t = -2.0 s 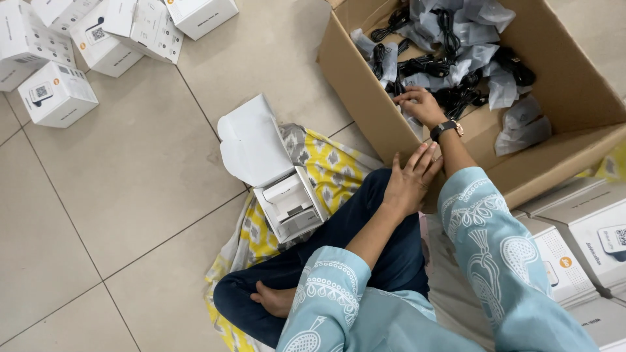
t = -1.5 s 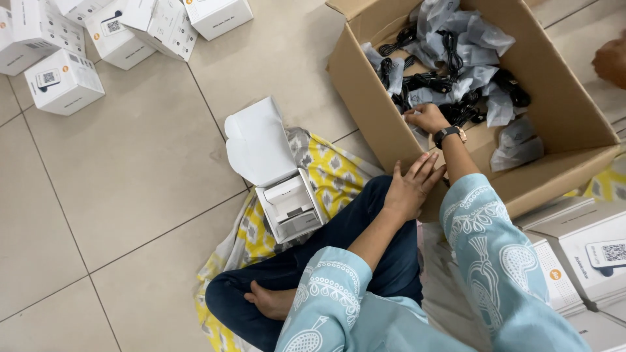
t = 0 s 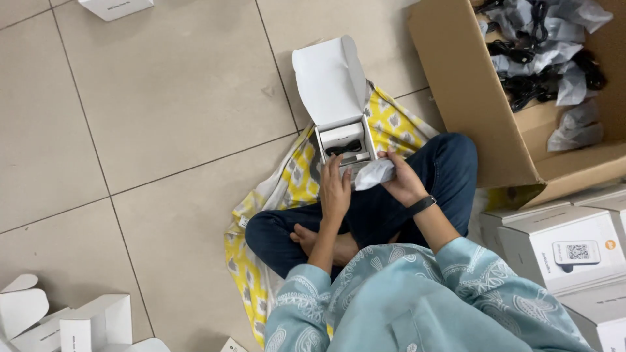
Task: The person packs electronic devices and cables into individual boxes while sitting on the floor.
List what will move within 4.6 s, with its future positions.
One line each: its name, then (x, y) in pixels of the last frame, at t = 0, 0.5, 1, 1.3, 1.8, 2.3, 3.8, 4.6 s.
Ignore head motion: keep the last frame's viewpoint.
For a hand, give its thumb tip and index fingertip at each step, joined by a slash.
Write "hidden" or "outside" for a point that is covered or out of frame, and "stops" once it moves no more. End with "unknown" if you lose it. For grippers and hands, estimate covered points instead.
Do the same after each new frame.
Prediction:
plastic-wrapped adapter: (374, 174) (339, 175) (344, 172) (354, 172) (351, 177) (357, 180) (345, 151) (345, 147)
left hand: (349, 168)/(339, 154) (324, 180)/(330, 188) (354, 185)/(320, 167) (363, 188)/(335, 170) (364, 192)/(340, 168) (365, 192)/(343, 171) (344, 160)/(341, 137) (343, 153)/(334, 139)
right hand: (391, 149)/(382, 155) (357, 168)/(345, 164) (365, 165)/(353, 155) (365, 173)/(361, 159) (362, 178)/(356, 167) (358, 189)/(351, 168) (355, 193)/(356, 161) (356, 194)/(357, 161)

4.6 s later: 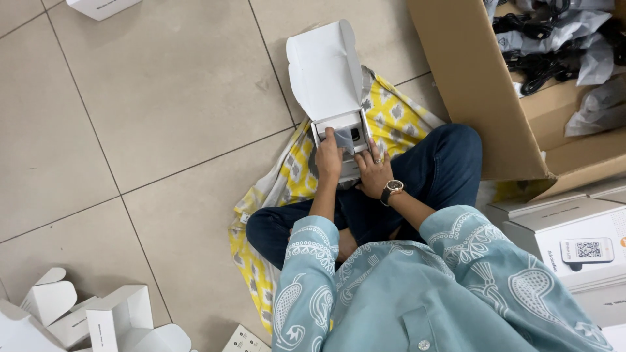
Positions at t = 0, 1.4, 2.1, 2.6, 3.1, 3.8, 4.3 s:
white product box with hinged lid: (341, 142) (341, 142) (344, 155) (347, 159) (346, 152) (353, 160) (358, 159)
left hand: (340, 146)/(330, 132) (342, 158)/(343, 159) (354, 169)/(350, 149) (342, 131)/(321, 115) (351, 159)/(315, 139) (350, 183)/(343, 176) (348, 181)/(340, 167)
right hand: (356, 188)/(356, 154) (355, 167)/(359, 139) (365, 177)/(370, 144) (365, 177)/(371, 144) (367, 172)/(382, 139) (374, 163)/(375, 158) (378, 165)/(379, 160)

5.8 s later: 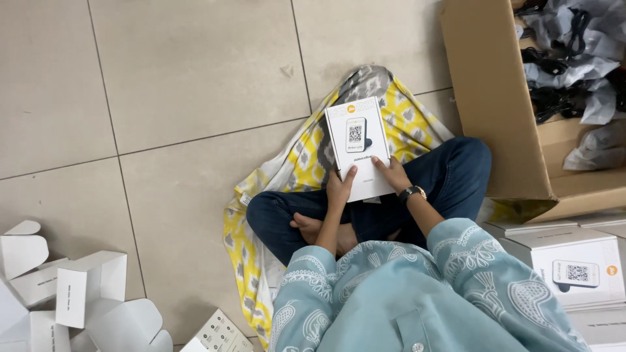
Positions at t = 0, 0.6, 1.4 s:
left hand: (355, 168)/(339, 166) (364, 181)/(335, 165) (356, 183)/(339, 172)
right hand: (374, 157)/(384, 160) (368, 173)/(381, 156) (364, 182)/(377, 161)

